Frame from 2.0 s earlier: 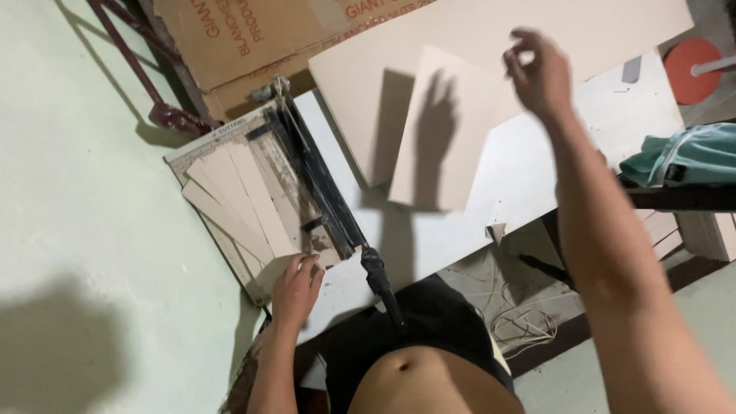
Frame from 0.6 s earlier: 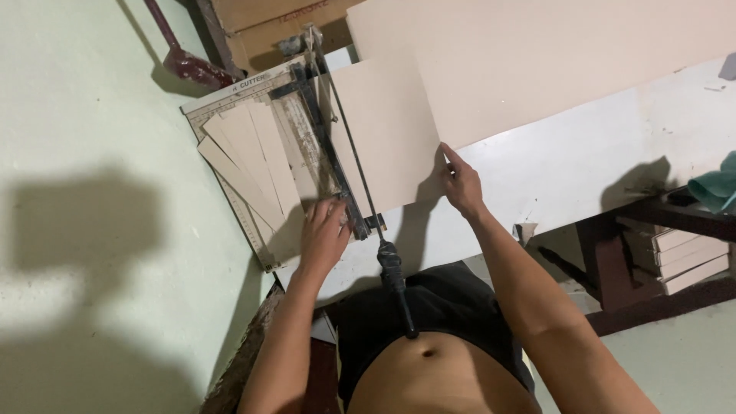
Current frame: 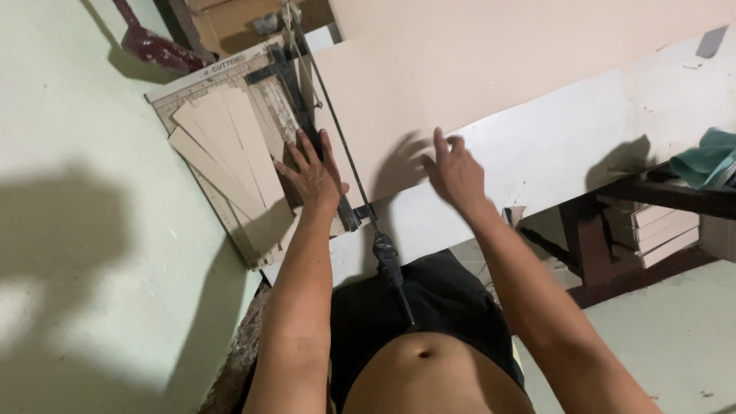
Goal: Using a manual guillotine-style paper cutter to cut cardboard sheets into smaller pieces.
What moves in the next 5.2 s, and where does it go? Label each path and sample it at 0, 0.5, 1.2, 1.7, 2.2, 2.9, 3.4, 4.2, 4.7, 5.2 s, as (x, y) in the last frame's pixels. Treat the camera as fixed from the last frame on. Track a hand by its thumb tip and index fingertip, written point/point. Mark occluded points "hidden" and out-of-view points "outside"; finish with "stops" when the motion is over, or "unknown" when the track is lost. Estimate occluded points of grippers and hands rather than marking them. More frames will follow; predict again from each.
small beige cardboard sheet: (370, 124) (378, 116) (388, 139) (366, 121) (363, 125) (367, 115) (368, 146) (351, 117) (358, 120) (356, 112)
beige cardboard strip: hidden (330, 149) (253, 157) (251, 150) (251, 150) (251, 150) (251, 150) hidden hidden hidden
beige cardboard strip: hidden hidden hidden hidden hidden (326, 127) (314, 153) (254, 150) (254, 150) hidden
beige cardboard strip: hidden hidden hidden hidden hidden hidden hidden hidden (333, 148) (292, 158)
left hand: (346, 188)/(321, 133) (350, 188)/(321, 131) (307, 216)/(308, 211) (355, 186)/(323, 130) (347, 187)/(320, 126) (340, 178)/(346, 181) (340, 228)/(345, 231) (346, 174)/(316, 118) (346, 172)/(316, 116) (335, 219)/(332, 222)
right hand: (425, 166)/(433, 136) (390, 264)/(390, 221) (453, 177)/(451, 155) (422, 171)/(419, 149) (364, 284)/(383, 226) (413, 174)/(424, 146) (419, 195)/(417, 175) (399, 184)/(399, 159) (387, 250)/(388, 214) (390, 182)/(402, 163)

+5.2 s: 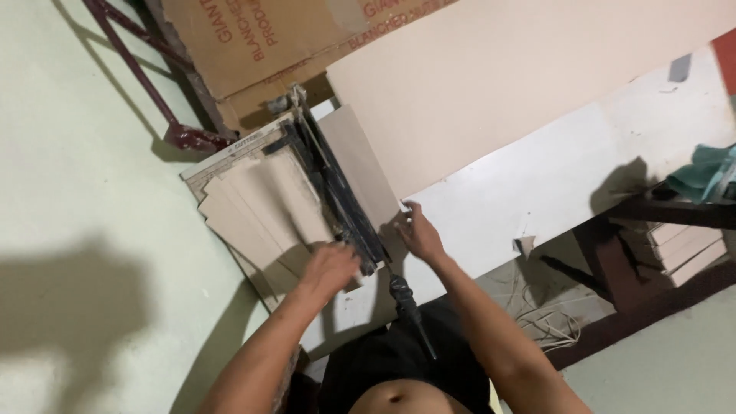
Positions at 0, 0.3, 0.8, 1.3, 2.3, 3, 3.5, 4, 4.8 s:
small beige cardboard sheet: (361, 167) (364, 194) (347, 174) (348, 176) (358, 174) (353, 169) (350, 196) (337, 186) (335, 183)
beige cardboard strip: (308, 213) (273, 206) (273, 206) (273, 206) (273, 206) hidden hidden hidden hidden
beige cardboard strip: hidden hidden hidden hidden (339, 187) (280, 222) (273, 207) stops
left hand: (351, 264)/(349, 267) (336, 247)/(337, 232) (360, 230)/(331, 183) (360, 229)/(332, 181) (359, 223)/(346, 187) (316, 285)/(318, 274) (322, 272)/(325, 256) (343, 222)/(332, 196) (358, 223)/(329, 184)
right hand: (399, 224)/(408, 207) (405, 242)/(403, 214) (393, 230)/(386, 207) (386, 215)/(379, 190) (392, 302)/(401, 261) (378, 225)/(396, 211) (382, 234)/(379, 225) (370, 211)/(359, 193) (373, 214)/(363, 200)

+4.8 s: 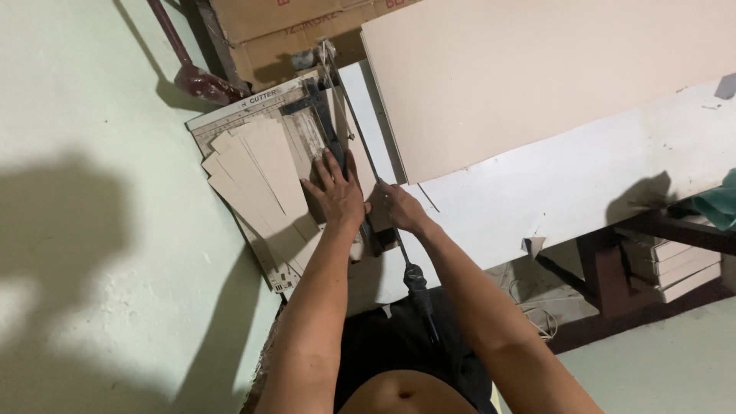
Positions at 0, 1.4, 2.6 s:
cutter blade arm with black handle: (394, 227) (402, 236) (402, 242)
pile of cardboard strips: (262, 193) (262, 193) (274, 205)
left hand: (373, 205)/(348, 159) (396, 213)/(389, 208) (311, 222)/(260, 202)
right hand: (388, 197)/(378, 181) (422, 307)/(426, 260) (468, 275)/(473, 243)

